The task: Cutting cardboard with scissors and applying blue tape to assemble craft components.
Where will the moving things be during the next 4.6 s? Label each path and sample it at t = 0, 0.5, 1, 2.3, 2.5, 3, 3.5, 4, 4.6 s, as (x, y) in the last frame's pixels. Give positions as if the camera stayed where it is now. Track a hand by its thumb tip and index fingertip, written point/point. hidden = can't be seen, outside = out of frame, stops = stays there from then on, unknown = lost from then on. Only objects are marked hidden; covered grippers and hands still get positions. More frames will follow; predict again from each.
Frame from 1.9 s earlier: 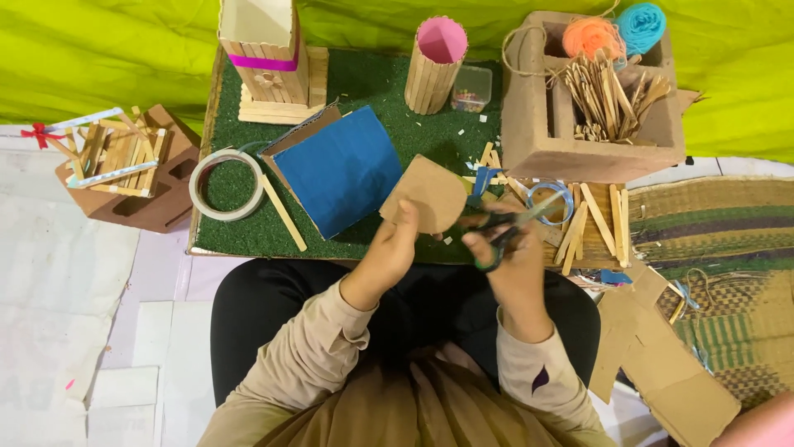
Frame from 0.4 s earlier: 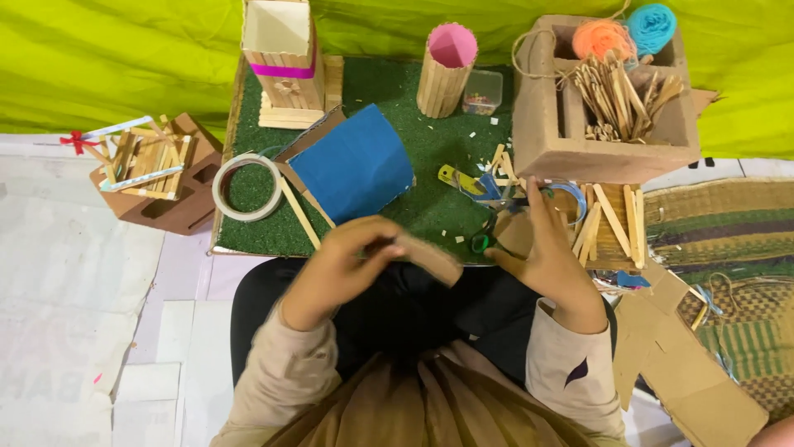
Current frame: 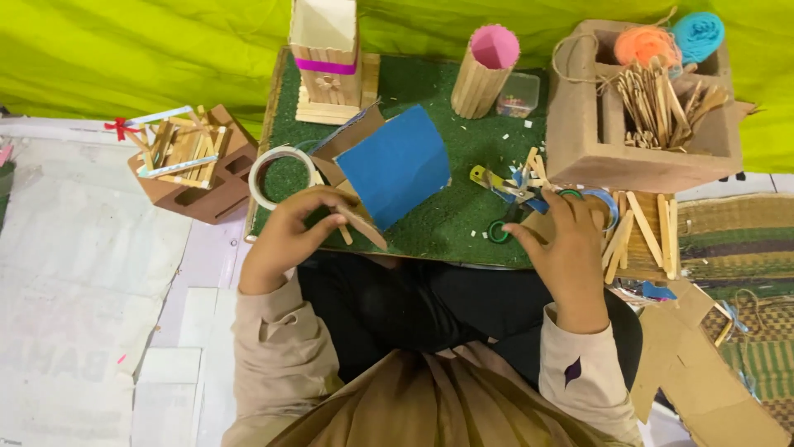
blue and brown cardboard sheet: (385, 164) (391, 172) (400, 182) (450, 196) (456, 197) stops
arch-shaped cardboard pieces: (360, 225) (402, 233) (426, 248) (426, 228) (424, 231) (422, 233) (423, 233) (424, 232) (432, 234)
left hand: (346, 215)/(350, 214) (387, 222)/(391, 215) (412, 241)/(416, 232) (411, 234)/(410, 231) (410, 235)/(409, 232) (407, 233)/(408, 207) (407, 231)/(413, 207) stops
right hand: (502, 226)/(544, 188) (467, 239)/(515, 172) (421, 231)/(464, 143) (438, 245)/(439, 211) (433, 237)/(436, 208) (438, 230)/(426, 215) (439, 231)/(431, 216) (443, 232)/(430, 215) (482, 238)/(555, 226)

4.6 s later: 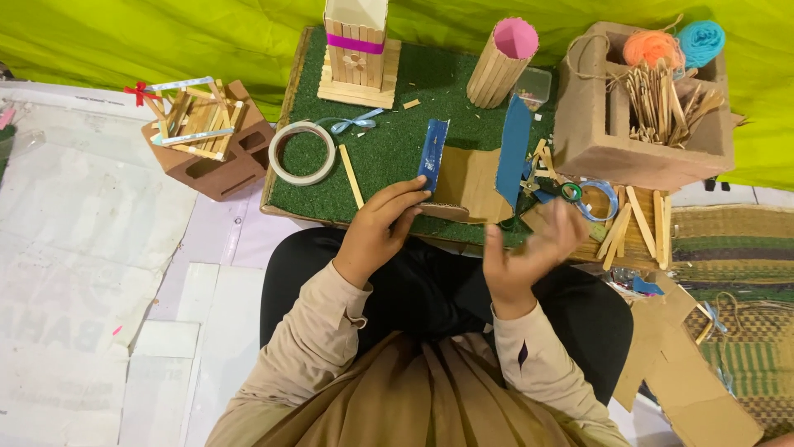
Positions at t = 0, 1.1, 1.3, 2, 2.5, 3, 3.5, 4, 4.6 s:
blue and brown cardboard sheet: (473, 174) (467, 154) (471, 154) (457, 145) (445, 147) (448, 152) stops
left hand: (419, 208)/(431, 189) (415, 208)/(445, 190) (415, 207)/(445, 188) (420, 204)/(413, 167) (419, 206)/(400, 178) (421, 210)/(426, 170) stops
right hand: (492, 219)/(564, 206) (464, 172)/(513, 116) (470, 176)/(526, 117) (447, 184)/(458, 138) (424, 201)/(431, 170) (421, 210)/(444, 164) (419, 209)/(432, 180) (425, 203)/(436, 189) (438, 202)/(524, 137)

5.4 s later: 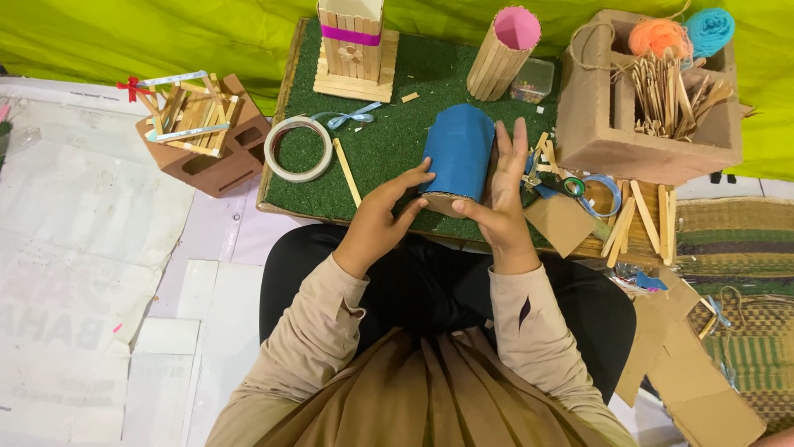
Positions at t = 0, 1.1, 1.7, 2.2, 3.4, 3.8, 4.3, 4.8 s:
blue and brown cardboard sheet: (459, 153) (459, 146) (466, 153) (468, 149) (460, 136) (464, 139) (466, 134) (466, 123)
arch-shaped cardboard pieces: (448, 204) (449, 208) (446, 198) (442, 202) (647, 185) stops
left hand: (426, 199)/(436, 169) (433, 206)/(415, 151) (392, 194)/(391, 157) (429, 216)/(384, 169) (404, 196)/(404, 171) (405, 188)/(414, 160) (409, 186)/(405, 148) (409, 173)/(410, 174)
right hand: (449, 205)/(522, 121) (451, 222)/(465, 197) (481, 205)/(504, 180) (414, 218)/(432, 170) (451, 227)/(454, 198) (456, 215)/(452, 198) (460, 215)/(481, 175) (521, 211)/(541, 188)

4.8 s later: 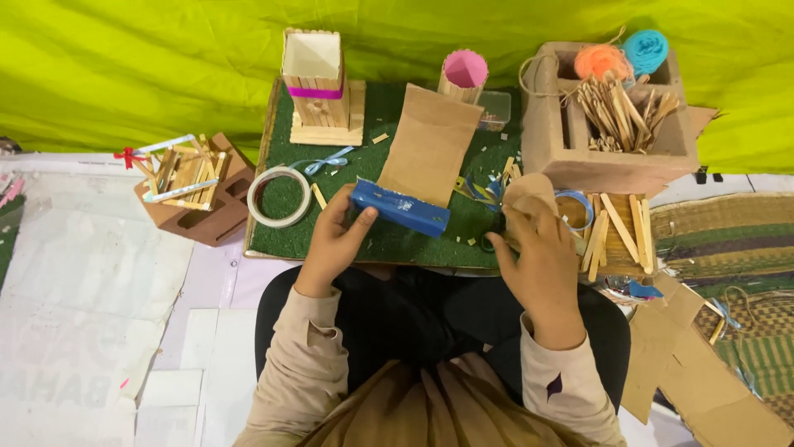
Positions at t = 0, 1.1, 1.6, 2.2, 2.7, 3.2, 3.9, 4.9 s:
blue and brown cardboard sheet: (422, 159) (404, 169) (407, 172) (403, 177) (405, 173) (396, 176) (400, 186) (410, 161)
left hand: (376, 210)/(377, 211) (368, 205)/(363, 199) (394, 238)/(394, 230) (385, 243)/(392, 258) (402, 268)/(412, 240) (412, 267)/(421, 248) (408, 250)/(420, 246) (353, 219)/(359, 240)
right hand: (487, 233)/(505, 210) (517, 209)/(542, 195) (442, 261)/(447, 236) (438, 262)/(437, 224) (427, 254)/(430, 235) (422, 261)/(426, 247) (432, 249)/(426, 244) (444, 234)/(451, 217)

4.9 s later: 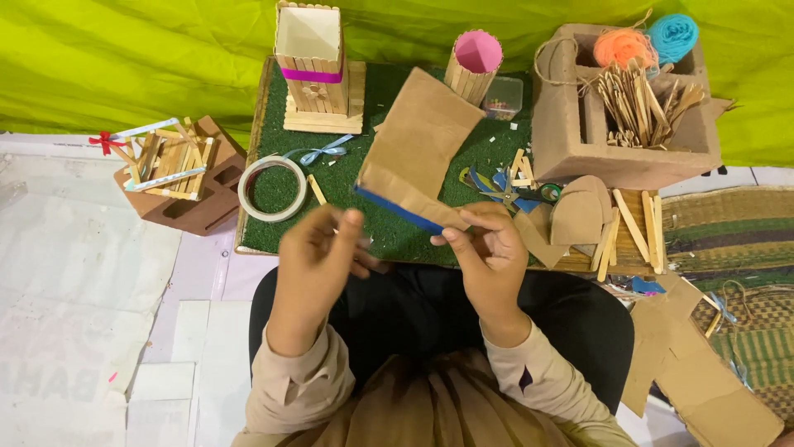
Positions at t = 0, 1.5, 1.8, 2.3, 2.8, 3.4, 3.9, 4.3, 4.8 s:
green-handled scissors: (514, 197) (509, 202) (529, 196) (536, 196) (489, 208) (444, 317) (432, 315) (431, 312) (435, 309)
blue and brown cardboard sheet: (416, 149) (387, 166) (397, 161) (381, 151) (397, 152) (412, 154) (426, 159) (428, 156) (442, 156)
left hand: (354, 212)/(360, 234) (360, 259)/(372, 256) (368, 250)/(373, 251) (353, 246)/(358, 245) (357, 237)/(359, 231) (377, 243)/(386, 215) (389, 241)/(398, 228) (385, 236)/(395, 222) (388, 238)/(400, 219)
right hand: (450, 229)/(459, 211) (511, 227)/(515, 203) (537, 217)/(541, 190) (529, 211)/(555, 177) (482, 232)/(506, 189) (450, 357)/(425, 301) (423, 354)/(411, 286) (421, 351)/(411, 288) (425, 347)/(414, 287)

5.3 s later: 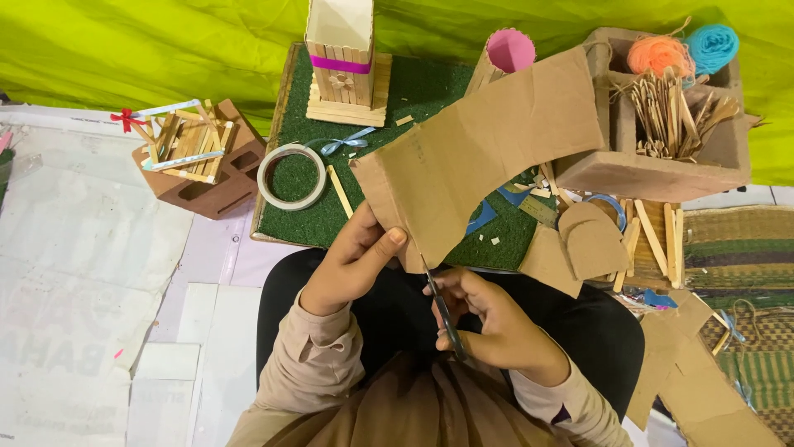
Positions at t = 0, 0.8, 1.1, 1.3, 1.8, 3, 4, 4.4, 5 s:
green-handled scissors: (443, 308) (445, 312) (440, 304) (436, 303) (440, 317) (443, 315) (428, 282) (423, 278) (422, 272)
blue and brown cardboard sheet: (469, 149) (474, 166) (474, 163) (472, 163) (470, 175) (461, 175) (466, 180) stops
left hand: (398, 236)/(410, 208) (407, 247)/(420, 220) (407, 248)/(421, 223) (387, 225)/(407, 231) (398, 230)/(419, 233) (401, 230)/(402, 251) (384, 195)/(389, 200) (381, 196)/(389, 197) (387, 198)/(394, 201)
right hand: (435, 348)/(429, 289) (433, 350)/(434, 299) (436, 338)/(433, 304) (436, 336)/(432, 304) (425, 341)/(448, 299) (428, 337)/(429, 281) (411, 309)/(428, 289) (409, 303)/(423, 286) (403, 305)/(406, 270)

